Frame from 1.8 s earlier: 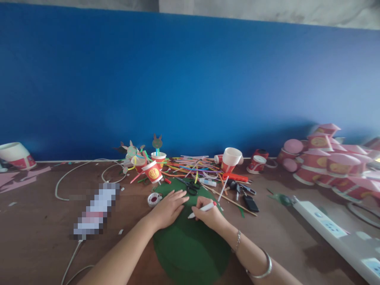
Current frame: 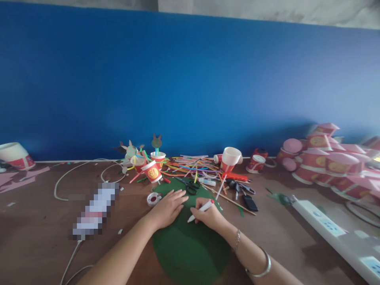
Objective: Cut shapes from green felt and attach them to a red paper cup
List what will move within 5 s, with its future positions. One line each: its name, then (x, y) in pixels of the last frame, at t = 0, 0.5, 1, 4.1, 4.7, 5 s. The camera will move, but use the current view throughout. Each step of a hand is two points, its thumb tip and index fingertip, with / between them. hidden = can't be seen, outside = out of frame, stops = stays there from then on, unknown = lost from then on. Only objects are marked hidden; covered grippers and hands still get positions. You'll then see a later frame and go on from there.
white marker pen with red end: (201, 211) (201, 210) (201, 210) (236, 193) (194, 201) (194, 202)
right hand: (192, 210)/(198, 214) (192, 209)/(198, 213) (192, 209)/(198, 213) (213, 177)/(205, 169) (185, 198)/(189, 202) (185, 199)/(189, 204)

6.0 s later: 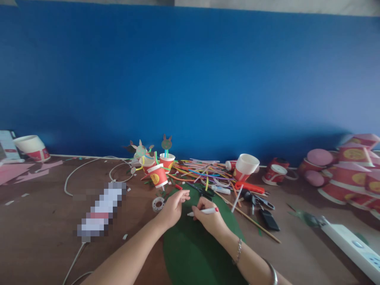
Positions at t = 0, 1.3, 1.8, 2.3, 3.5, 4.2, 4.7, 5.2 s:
left hand: (183, 199)/(191, 192) (184, 194)/(188, 191) (175, 184)/(187, 188) (177, 186)/(187, 189) (179, 187)/(187, 188) stops
right hand: (194, 207)/(198, 213) (197, 210)/(200, 214) (195, 210)/(199, 215) (198, 200)/(202, 208) (199, 206)/(203, 212) (201, 205)/(205, 210) (203, 207)/(206, 211) (202, 209)/(206, 212)

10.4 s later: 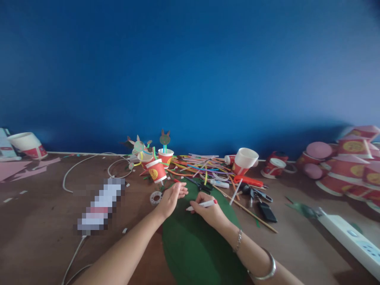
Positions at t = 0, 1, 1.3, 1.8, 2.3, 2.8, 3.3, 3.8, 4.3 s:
white marker pen with red end: (202, 205) (208, 201) (203, 205) (202, 206) (202, 206) (204, 204) (208, 202) stops
right hand: (192, 202)/(197, 207) (198, 197)/(203, 203) (192, 202)/(198, 207) (193, 202)/(198, 207) (192, 202)/(197, 207) (194, 200)/(199, 205) (200, 199)/(203, 204) stops

